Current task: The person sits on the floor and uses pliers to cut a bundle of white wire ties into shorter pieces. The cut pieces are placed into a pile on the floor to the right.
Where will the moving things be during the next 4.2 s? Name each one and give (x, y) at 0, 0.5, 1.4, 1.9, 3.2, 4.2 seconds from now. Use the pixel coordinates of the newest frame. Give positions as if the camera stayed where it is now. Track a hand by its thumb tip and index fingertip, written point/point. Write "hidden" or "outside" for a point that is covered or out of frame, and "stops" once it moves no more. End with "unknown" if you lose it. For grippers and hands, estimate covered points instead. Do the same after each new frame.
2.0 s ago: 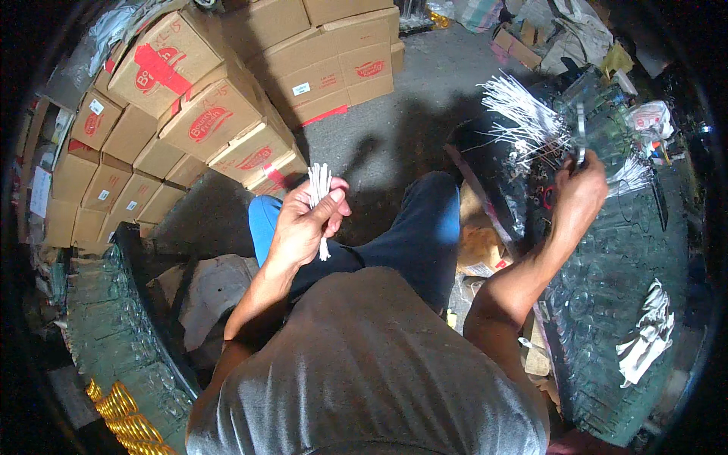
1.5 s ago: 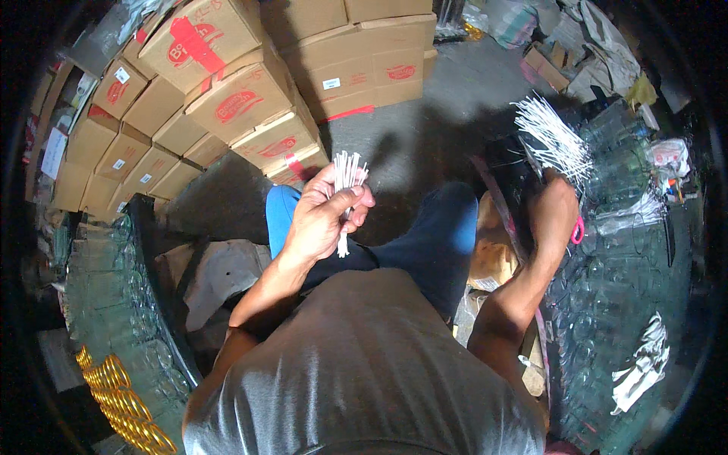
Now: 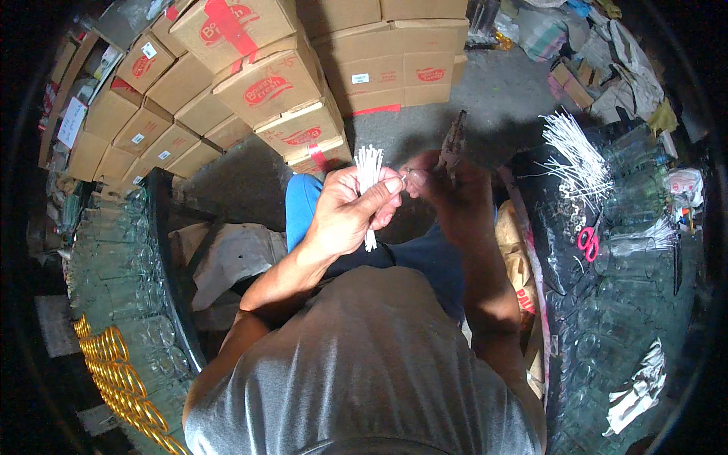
bundle of white wire ties: (370, 191) (372, 187) (363, 184) (351, 171) (386, 177) (364, 185)
metal pliers: (453, 146) (456, 146) (434, 162) (418, 176) (443, 151) (567, 176)
left hand: (394, 183)/(398, 183) (396, 174)/(404, 177) (388, 169)/(397, 177) (381, 160)/(386, 162) (412, 185)/(415, 187) (376, 171)/(378, 168)
right hand: (415, 173)/(412, 171) (415, 168)/(411, 173) (407, 172)/(407, 164) (422, 195)/(445, 187) (422, 179)/(425, 170) (567, 186)/(577, 185)

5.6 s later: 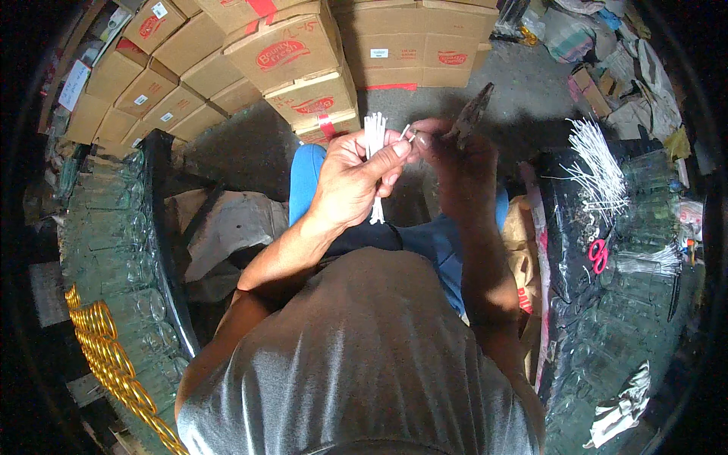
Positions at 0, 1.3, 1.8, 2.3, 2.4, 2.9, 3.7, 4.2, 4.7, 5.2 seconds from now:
bundle of white wire ties: (375, 159) (369, 160) (368, 160) (366, 158) (365, 158) (356, 150) (361, 153) (382, 168) (383, 171) (382, 182)
metal pliers: (471, 116) (457, 143) (459, 144) (452, 157) (446, 163) (431, 156) (427, 156) (463, 147) (585, 172) (591, 189)
left hand: (403, 145)/(410, 147) (400, 145)/(405, 148) (399, 145)/(407, 148) (398, 143)/(401, 148) (398, 145)/(400, 146) (385, 133)/(386, 128) (391, 144)/(394, 142) (411, 163)/(412, 161) (410, 167)/(414, 167) (404, 168)/(409, 162)
right hand: (421, 136)/(415, 132) (418, 140)/(411, 133) (418, 140)/(411, 133) (418, 146)/(412, 139) (419, 144)/(412, 137) (428, 173)/(451, 172) (414, 176)/(441, 149) (430, 171)/(436, 156) (568, 161)/(570, 149) (588, 197)/(596, 191)

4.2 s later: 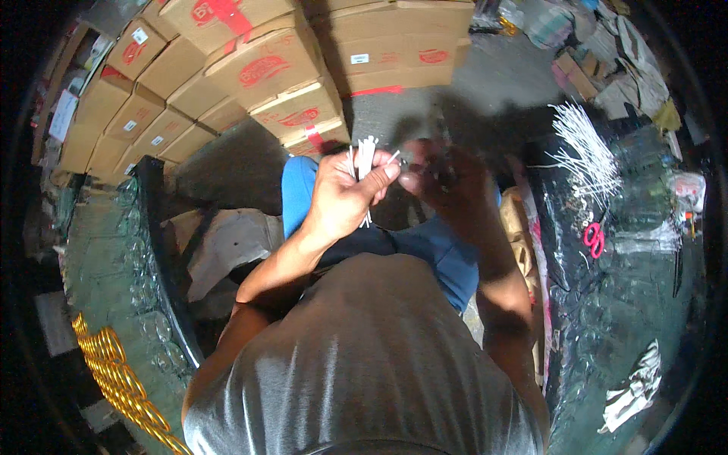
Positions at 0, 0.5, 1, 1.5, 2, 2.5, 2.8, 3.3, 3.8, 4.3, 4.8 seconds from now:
bundle of white wire ties: (364, 175) (366, 178) (366, 189) (363, 184) (370, 184) (360, 184) (359, 182) (357, 182) (354, 182) (336, 174) (337, 174)
metal pliers: (442, 146) (571, 156) (580, 173) (582, 167) (490, 144) (420, 152) (443, 127) (440, 125) (440, 134) (410, 162) (404, 164)
left hand: (392, 167)/(394, 165) (393, 171)/(397, 171) (386, 173)/(391, 167) (386, 168)/(394, 164) (394, 163)/(402, 161) (384, 163)/(391, 162) (385, 164)/(388, 162) (383, 162)/(392, 168) (379, 160)/(388, 168) (358, 146)/(363, 151) (362, 153)/(368, 156)
right hand: (412, 173)/(416, 158) (552, 147)/(553, 135) (578, 181)/(586, 174) (580, 179)/(588, 173) (455, 160)/(455, 149) (402, 170)/(403, 161) (406, 152)/(404, 153) (403, 149)/(397, 146) (400, 153)/(398, 147) (415, 176)/(438, 178) (406, 180)/(425, 168)

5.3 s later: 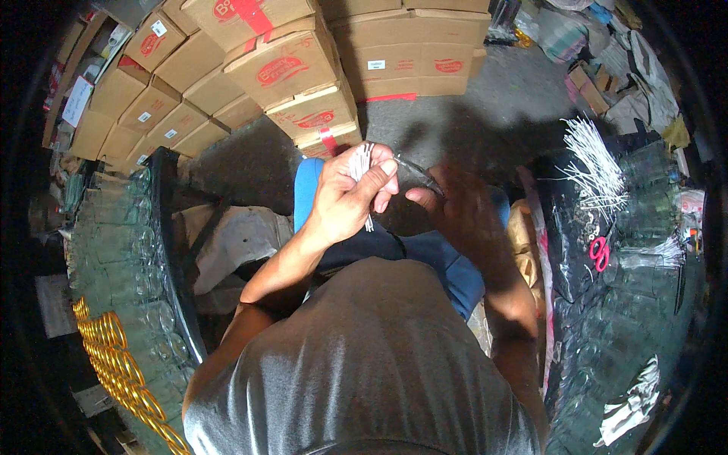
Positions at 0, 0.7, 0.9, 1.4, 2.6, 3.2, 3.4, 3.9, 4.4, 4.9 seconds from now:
bundle of white wire ties: (363, 179) (392, 189) (380, 184) (393, 210) (391, 191) (385, 188) (380, 187) (379, 187) (372, 189) (357, 179)
metal pliers: (422, 176) (450, 165) (602, 153) (581, 187) (448, 175) (437, 178) (471, 152) (463, 147) (452, 165) (432, 183)
left hand: (390, 163)/(394, 167) (415, 192)/(413, 196) (398, 189)/(398, 191) (408, 200)/(413, 193) (404, 188)/(409, 197) (407, 189)/(408, 193) (403, 183)/(407, 188) (403, 181)/(408, 183) (395, 177)/(404, 183) (377, 162)/(381, 160)
right hand: (413, 195)/(439, 171) (434, 188)/(441, 165) (585, 160)/(588, 159) (583, 205)/(592, 198) (428, 190)/(426, 188) (423, 185)/(426, 185) (432, 172)/(430, 166) (422, 168)/(414, 165) (414, 171)/(412, 168) (423, 193)/(444, 190)

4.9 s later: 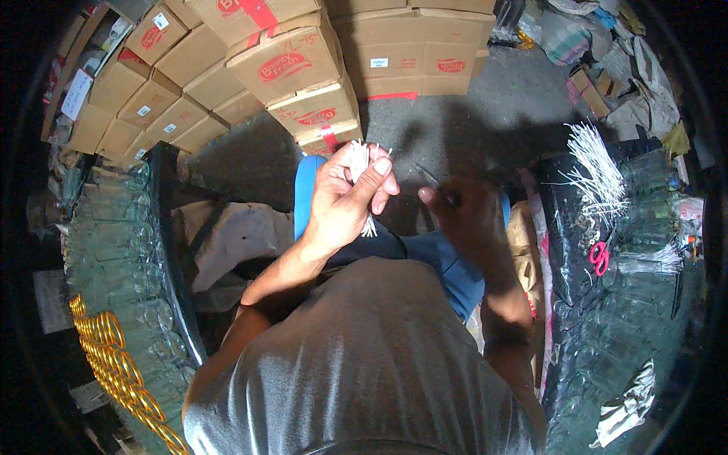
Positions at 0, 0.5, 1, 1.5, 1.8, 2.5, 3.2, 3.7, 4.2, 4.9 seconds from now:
bundle of white wire ties: (363, 180) (362, 179) (371, 179) (400, 188) (417, 196) (396, 198) (396, 205) (390, 199) (384, 198) (376, 193)
metal pliers: (437, 184) (417, 177) (421, 185) (467, 173) (466, 173) (633, 200) (580, 175) (514, 167) (471, 159) (449, 173)
left hand: (383, 162)/(388, 161) (386, 167)/(388, 166) (394, 173)/(399, 178) (413, 187)/(414, 198) (426, 201)/(430, 205) (418, 185)/(424, 190) (416, 192)/(423, 197) (414, 190)/(418, 185) (410, 185)/(418, 183) (400, 174)/(405, 177)
right hand: (428, 194)/(449, 192) (423, 195)/(439, 186) (416, 206)/(437, 181) (434, 203)/(440, 187) (446, 205)/(450, 192) (623, 213)/(630, 211) (585, 193)/(593, 193) (472, 184)/(471, 178) (429, 175)/(421, 170) (425, 181)/(434, 171)

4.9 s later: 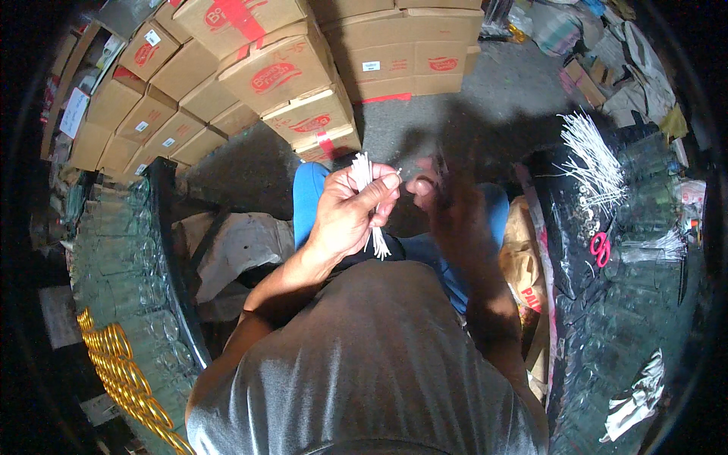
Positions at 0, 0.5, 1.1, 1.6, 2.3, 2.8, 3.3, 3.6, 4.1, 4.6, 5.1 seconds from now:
bundle of white wire ties: (367, 197) (363, 194) (362, 196) (366, 196) (396, 202) (393, 215) (386, 210) (380, 204) (377, 196) stops
metal pliers: (440, 173) (422, 189) (419, 192) (420, 191) (441, 187) (638, 190) (582, 175) (583, 176) (602, 171) (472, 154) (454, 163)
left hand: (390, 177)/(396, 180) (386, 174)/(390, 176) (388, 179)/(390, 180) (390, 179)/(395, 180) (410, 213)/(412, 218) (409, 207)/(409, 208) (402, 207)/(406, 200) (399, 194)/(402, 188) (394, 184)/(399, 183) (398, 184)/(401, 183) (398, 183)/(406, 186)
right hand: (416, 183)/(425, 172) (429, 205)/(445, 196) (422, 209)/(437, 199) (410, 216)/(438, 193) (435, 206)/(439, 188) (623, 209)/(635, 200) (584, 190)/(593, 190) (583, 187)/(591, 185) (596, 187)/(604, 185) (426, 177)/(422, 173) (415, 176)/(411, 172)

